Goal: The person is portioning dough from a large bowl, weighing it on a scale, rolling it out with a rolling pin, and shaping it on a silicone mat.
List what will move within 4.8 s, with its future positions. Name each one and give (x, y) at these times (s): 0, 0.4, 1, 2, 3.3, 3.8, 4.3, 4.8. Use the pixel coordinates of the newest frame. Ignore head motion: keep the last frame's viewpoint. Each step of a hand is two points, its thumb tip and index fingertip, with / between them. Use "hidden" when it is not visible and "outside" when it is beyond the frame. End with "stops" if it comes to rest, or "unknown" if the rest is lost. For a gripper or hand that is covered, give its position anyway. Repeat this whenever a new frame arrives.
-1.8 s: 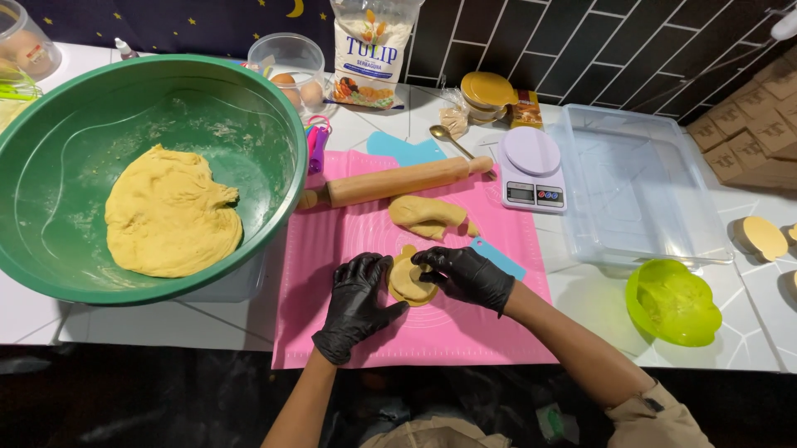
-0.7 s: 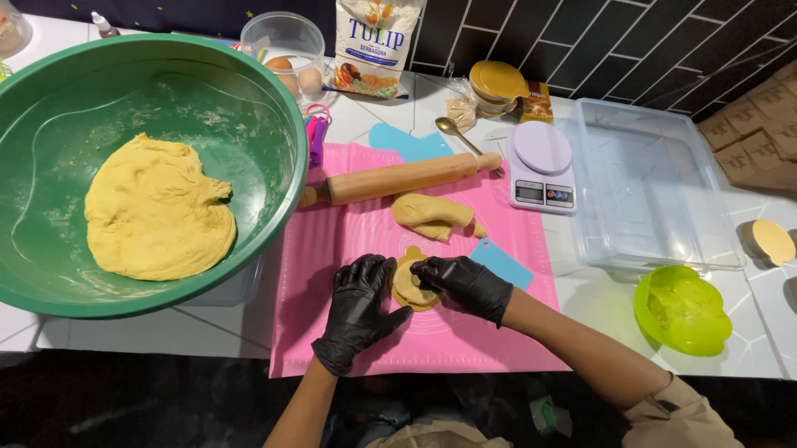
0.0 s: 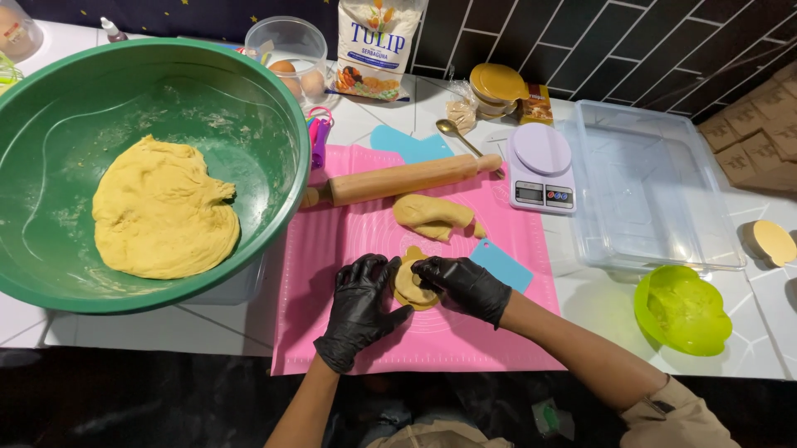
small metal tube cutter: hidden (423, 273) (453, 254) (513, 241) (506, 233) (490, 189) stops
small dough scrap: hidden hidden hidden (505, 228) (479, 252) stops
left hand: (412, 316)/(399, 262) (411, 315)/(399, 261) (412, 313)/(397, 259) (518, 238)/(523, 243) (503, 239)/(509, 242) (423, 304)/(408, 268) (412, 320)/(383, 270) (424, 320)/(387, 272)
right hand: (428, 282)/(413, 271) (424, 276)/(421, 260) (459, 248)/(458, 236) (514, 253)/(509, 251) (506, 240)/(517, 244) (493, 188)/(496, 177) (485, 193)/(487, 169) (444, 256)/(433, 249)

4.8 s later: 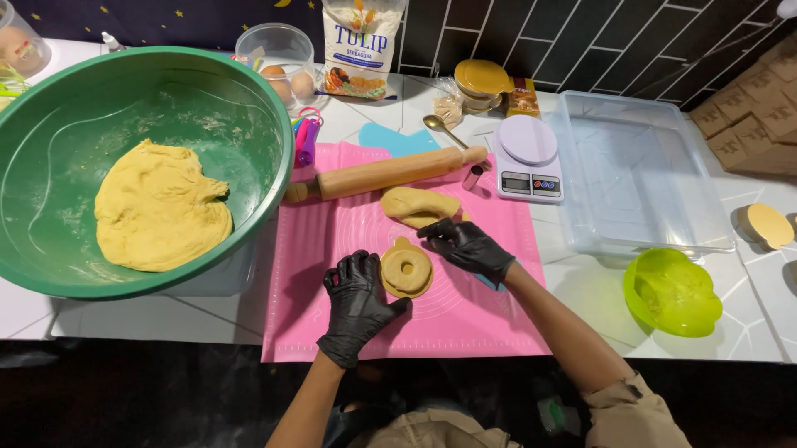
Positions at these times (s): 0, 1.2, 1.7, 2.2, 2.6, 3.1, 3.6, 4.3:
dough ring: (406, 268) (409, 273) (409, 261) (413, 249) (547, 156) (594, 137) (580, 131) (579, 128)
round gold tabbed base: (406, 271) (406, 276) (408, 266) (411, 253) (545, 160) (594, 141) (581, 135) (578, 131)
left hand: (414, 307)/(378, 262) (395, 288)/(391, 263) (381, 263)/(388, 246) (379, 254)/(388, 235) (366, 248)/(382, 231) (359, 248)/(376, 238) (361, 245)/(380, 239) (368, 247)/(380, 232)
right hand: (428, 241)/(418, 236) (403, 240)/(402, 235) (424, 234)/(414, 232) (441, 252)/(437, 247) (572, 166)/(567, 162) (608, 143)/(611, 145) (597, 146)/(598, 145) (592, 127)/(596, 122)

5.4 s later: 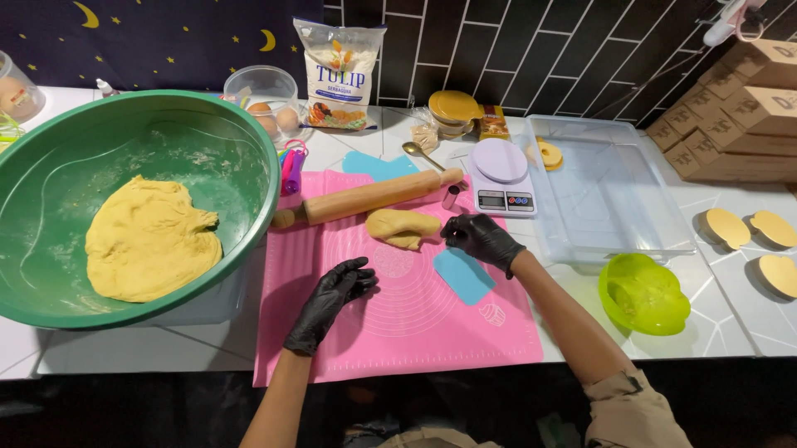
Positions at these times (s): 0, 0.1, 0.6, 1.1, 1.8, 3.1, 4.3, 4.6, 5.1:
portion of yellow dough: (402, 227) (402, 227) (397, 227) (402, 226) (392, 225) (390, 266) stops
wooden rolling pin: (371, 197) (371, 197) (371, 197) (371, 197) (371, 197) (363, 197) (390, 251) (392, 260) (389, 253)
blue rectangular dough scraper: (464, 275) (464, 275) (464, 275) (472, 266) (484, 254) stops
left hand: (358, 271)/(369, 256) (364, 275)/(371, 260) (395, 286)/(405, 270) (354, 264)/(355, 246) (351, 258)/(352, 244) (371, 243)/(368, 218) (358, 275)/(356, 233) (361, 261)/(349, 254) (357, 242)/(351, 225)
right hand: (445, 244)/(445, 238) (443, 237)/(443, 230) (406, 230)/(406, 221) (455, 280)/(463, 246) (381, 248)/(400, 212) (417, 204)/(414, 169) (427, 268)/(422, 228) (417, 260)/(426, 247) (417, 240)/(410, 218)

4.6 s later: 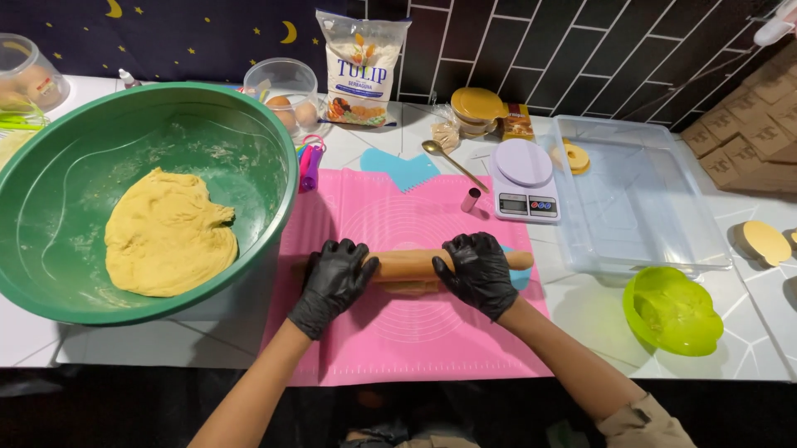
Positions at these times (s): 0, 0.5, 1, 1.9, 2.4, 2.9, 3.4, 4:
portion of yellow dough: (408, 283) (408, 283) (408, 283) (408, 283) (408, 283) (398, 246) (406, 271) (394, 250)
wooden rolling pin: (410, 265) (406, 258) (413, 275) (411, 260) (413, 304) (403, 242) (402, 245) (409, 266)
left hand: (377, 264)/(365, 256) (374, 245)/(367, 226) (379, 272)/(365, 249) (391, 263)/(387, 235) (381, 325)/(372, 293) (368, 211)/(354, 188) (405, 321)/(414, 280) (413, 323)/(418, 295)
right hand: (435, 266)/(444, 253) (436, 246)/(430, 222) (443, 264)/(440, 235) (436, 253)/(430, 225) (443, 321)/(440, 284) (419, 214)/(422, 206) (423, 222)/(429, 220) (413, 287)/(410, 245)

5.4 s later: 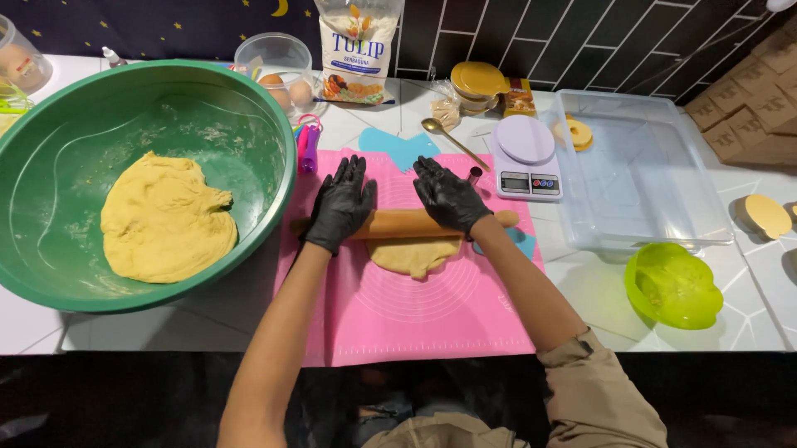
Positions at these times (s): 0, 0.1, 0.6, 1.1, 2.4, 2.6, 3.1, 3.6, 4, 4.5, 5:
wooden rolling pin: (405, 223) (404, 232) (410, 277) (407, 222) (408, 221) (411, 241) (413, 247) (413, 219) (417, 265) (415, 213) (417, 238)
left hand: (372, 184)/(364, 160) (375, 205)/(367, 177) (390, 302)/(372, 260) (382, 180)/(361, 153) (389, 181)/(373, 156) (391, 226)/(375, 189) (397, 242)/(379, 203) (390, 171)/(370, 145) (398, 281)/(381, 239) (390, 167)/(365, 142) (397, 221)/(382, 184)
right hand: (410, 188)/(408, 170) (414, 206)/(418, 183) (435, 295)/(439, 256) (414, 179)/(421, 161) (406, 189)/(413, 170) (416, 226)/(426, 195) (417, 238)/(429, 204) (409, 176)/(421, 162) (422, 282)/(433, 243) (407, 187)/(424, 160) (415, 227)/(426, 195)

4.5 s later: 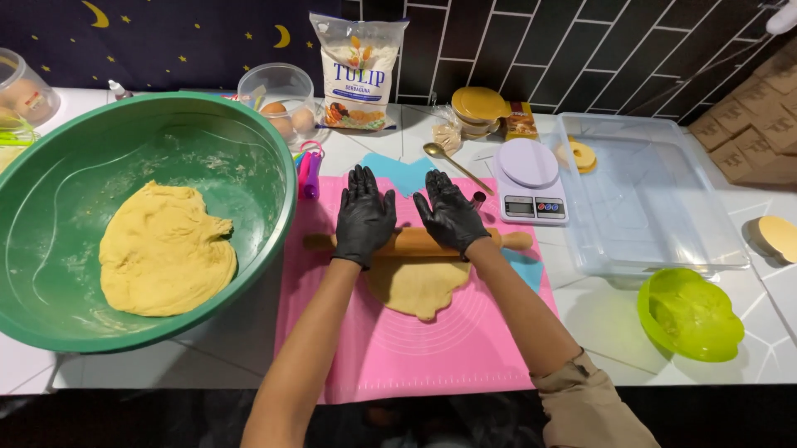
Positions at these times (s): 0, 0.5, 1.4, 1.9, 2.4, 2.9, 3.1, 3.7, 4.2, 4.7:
wooden rolling pin: (418, 241) (421, 268) (419, 241) (424, 302) (423, 240) (424, 293) (424, 301) (423, 245) (424, 303) (421, 245)
left hand: (392, 195)/(368, 171) (400, 250)/(385, 213) (397, 193)/(376, 167) (399, 327)/(387, 291) (397, 185)/(382, 165) (399, 304)/(386, 262) (398, 326)/(387, 284) (398, 193)/(382, 170) (395, 330)/(388, 288) (392, 202)/(370, 177)
right hand: (410, 216)/(427, 188) (418, 256)/(429, 223) (403, 205)/(418, 185) (424, 328)/(436, 284) (412, 199)/(420, 186) (421, 303)/(427, 262) (426, 321)/(432, 280) (404, 210)/(411, 192) (426, 320)/(432, 281) (409, 202)/(421, 187)

